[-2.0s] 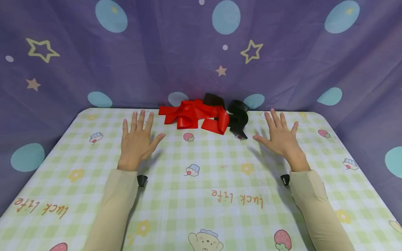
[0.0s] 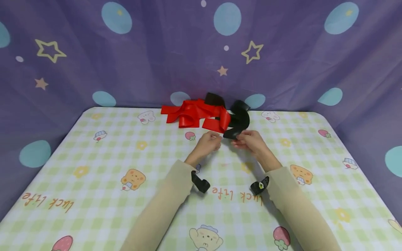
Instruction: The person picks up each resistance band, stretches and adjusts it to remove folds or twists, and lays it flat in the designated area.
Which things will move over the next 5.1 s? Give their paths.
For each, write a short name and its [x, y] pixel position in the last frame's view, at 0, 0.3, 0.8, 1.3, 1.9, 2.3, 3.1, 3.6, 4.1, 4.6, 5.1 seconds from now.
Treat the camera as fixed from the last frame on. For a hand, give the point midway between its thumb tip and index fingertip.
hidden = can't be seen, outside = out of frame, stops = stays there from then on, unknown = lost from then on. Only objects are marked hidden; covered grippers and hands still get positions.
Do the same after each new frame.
black resistance band: [241, 121] [241, 122] [245, 125] [244, 130] [243, 145] [241, 149] [234, 155] [220, 150] [214, 151] [208, 151] [206, 150]
left hand: [217, 137] [222, 136] [227, 140] [227, 151] [230, 173] [228, 182] [204, 184] [181, 169] [166, 157] [158, 152] [154, 149]
right hand: [233, 137] [231, 140] [235, 141] [238, 136] [243, 128] [244, 125] [252, 122] [251, 127] [252, 134] [248, 139] [248, 144]

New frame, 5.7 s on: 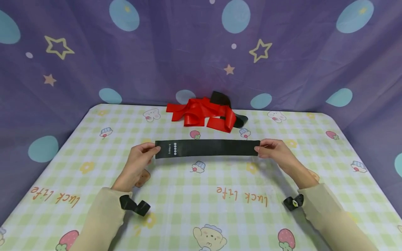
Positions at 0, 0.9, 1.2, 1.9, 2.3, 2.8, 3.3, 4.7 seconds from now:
black resistance band: [207, 147] [194, 157] [191, 161] [185, 159] [172, 158] [163, 163] [162, 167] [163, 169]
left hand: [154, 147] [146, 173] [146, 187] [150, 213] [147, 221] [144, 223] [142, 225] [146, 200]
right hand: [253, 148] [235, 142] [227, 135] [200, 125] [182, 124] [168, 128] [174, 126] [223, 113]

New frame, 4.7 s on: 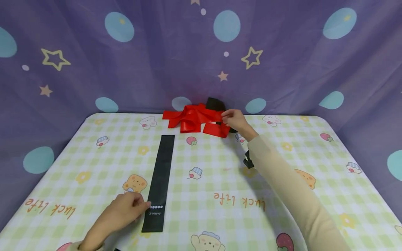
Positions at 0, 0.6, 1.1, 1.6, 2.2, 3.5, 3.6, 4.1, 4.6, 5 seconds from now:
black resistance band: [216, 104] [216, 104] [216, 105] [220, 104] [234, 114] [232, 109] [232, 109] [224, 112] [226, 117] [223, 122]
left hand: [142, 208] [167, 183] [197, 171] [216, 166] [221, 166] [217, 135] [216, 134] [213, 129] [207, 125] [205, 117]
right hand: [219, 118] [230, 121] [233, 123] [241, 118] [242, 112] [235, 96] [234, 95] [226, 96] [228, 103] [223, 112]

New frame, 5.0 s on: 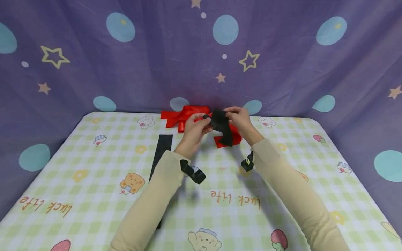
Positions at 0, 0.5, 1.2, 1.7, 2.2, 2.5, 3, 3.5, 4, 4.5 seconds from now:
black resistance band: [220, 122] [216, 123] [212, 123] [211, 122] [208, 119] [204, 118] [204, 117] [202, 122] [197, 124] [195, 130]
left hand: [204, 116] [202, 106] [197, 100] [196, 102] [186, 96] [182, 93] [190, 83] [193, 72] [181, 70] [175, 76]
right hand: [221, 113] [216, 119] [214, 126] [214, 127] [213, 132] [211, 135] [204, 136] [197, 145] [197, 152] [204, 169]

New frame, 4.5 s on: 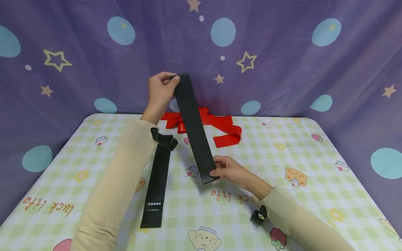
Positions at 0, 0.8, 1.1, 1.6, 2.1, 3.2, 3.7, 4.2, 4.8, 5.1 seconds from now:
black resistance band: [195, 130] [195, 138] [198, 140] [205, 139] [203, 142] [199, 155] [199, 161] [195, 164] [190, 168] [186, 169]
left hand: [175, 77] [159, 102] [157, 113] [158, 128] [158, 132] [158, 132] [160, 130] [169, 128] [177, 130] [177, 132]
right hand: [203, 169] [227, 160] [233, 154] [245, 140] [244, 145] [235, 166] [227, 184] [213, 204] [192, 219] [183, 221]

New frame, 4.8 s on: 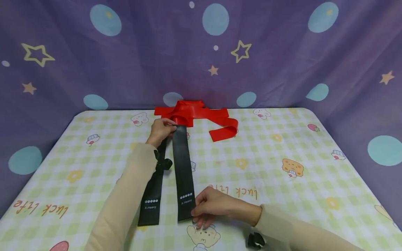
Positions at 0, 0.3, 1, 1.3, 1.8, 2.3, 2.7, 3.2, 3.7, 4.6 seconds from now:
red resistance band: [231, 125] [231, 125] [231, 125] [231, 125] [231, 125] [231, 125] [231, 125] [231, 123] [229, 122] [213, 129]
left hand: [172, 126] [171, 128] [169, 129] [166, 128] [170, 127] [182, 130] [190, 131] [201, 135] [202, 134] [211, 128]
right hand: [189, 217] [179, 219] [176, 223] [182, 217] [192, 190] [203, 155] [206, 140] [210, 139] [210, 138] [210, 125]

